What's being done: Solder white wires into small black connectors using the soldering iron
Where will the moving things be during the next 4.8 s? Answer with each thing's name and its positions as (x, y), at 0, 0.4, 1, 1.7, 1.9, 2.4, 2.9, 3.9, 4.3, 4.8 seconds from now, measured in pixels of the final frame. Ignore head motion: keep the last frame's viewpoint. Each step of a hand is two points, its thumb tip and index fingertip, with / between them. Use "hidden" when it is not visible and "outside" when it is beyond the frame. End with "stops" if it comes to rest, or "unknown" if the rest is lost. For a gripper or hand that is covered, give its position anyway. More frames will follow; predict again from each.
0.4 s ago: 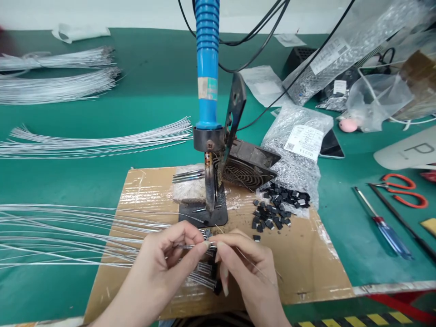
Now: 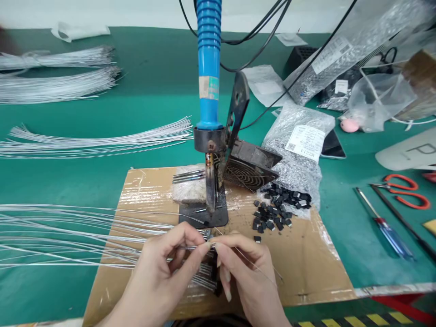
thin solder wire: (247, 257) (246, 255) (247, 256) (247, 260) (247, 260) (248, 256) (248, 257) (245, 260) (293, 277) (287, 266)
small black connector: (258, 239) (258, 239) (258, 239) (258, 239) (258, 239) (258, 239) (258, 239) (258, 239) (257, 239) (241, 238)
left hand: (206, 241)/(203, 256) (207, 246)/(201, 264) (204, 243)/(203, 258) (203, 241)/(201, 252) (204, 243)/(201, 255) (203, 245)/(202, 260) (203, 242)/(203, 255) (205, 241)/(203, 254) (202, 241)/(203, 241) (203, 241)/(203, 245)
right hand: (218, 245)/(209, 245) (221, 248)/(213, 257) (221, 243)/(210, 248) (219, 242)/(210, 247) (218, 243)/(211, 250) (218, 246)/(214, 254) (220, 242)/(212, 250) (225, 242)/(211, 247) (260, 238)/(258, 237) (248, 238)/(252, 249)

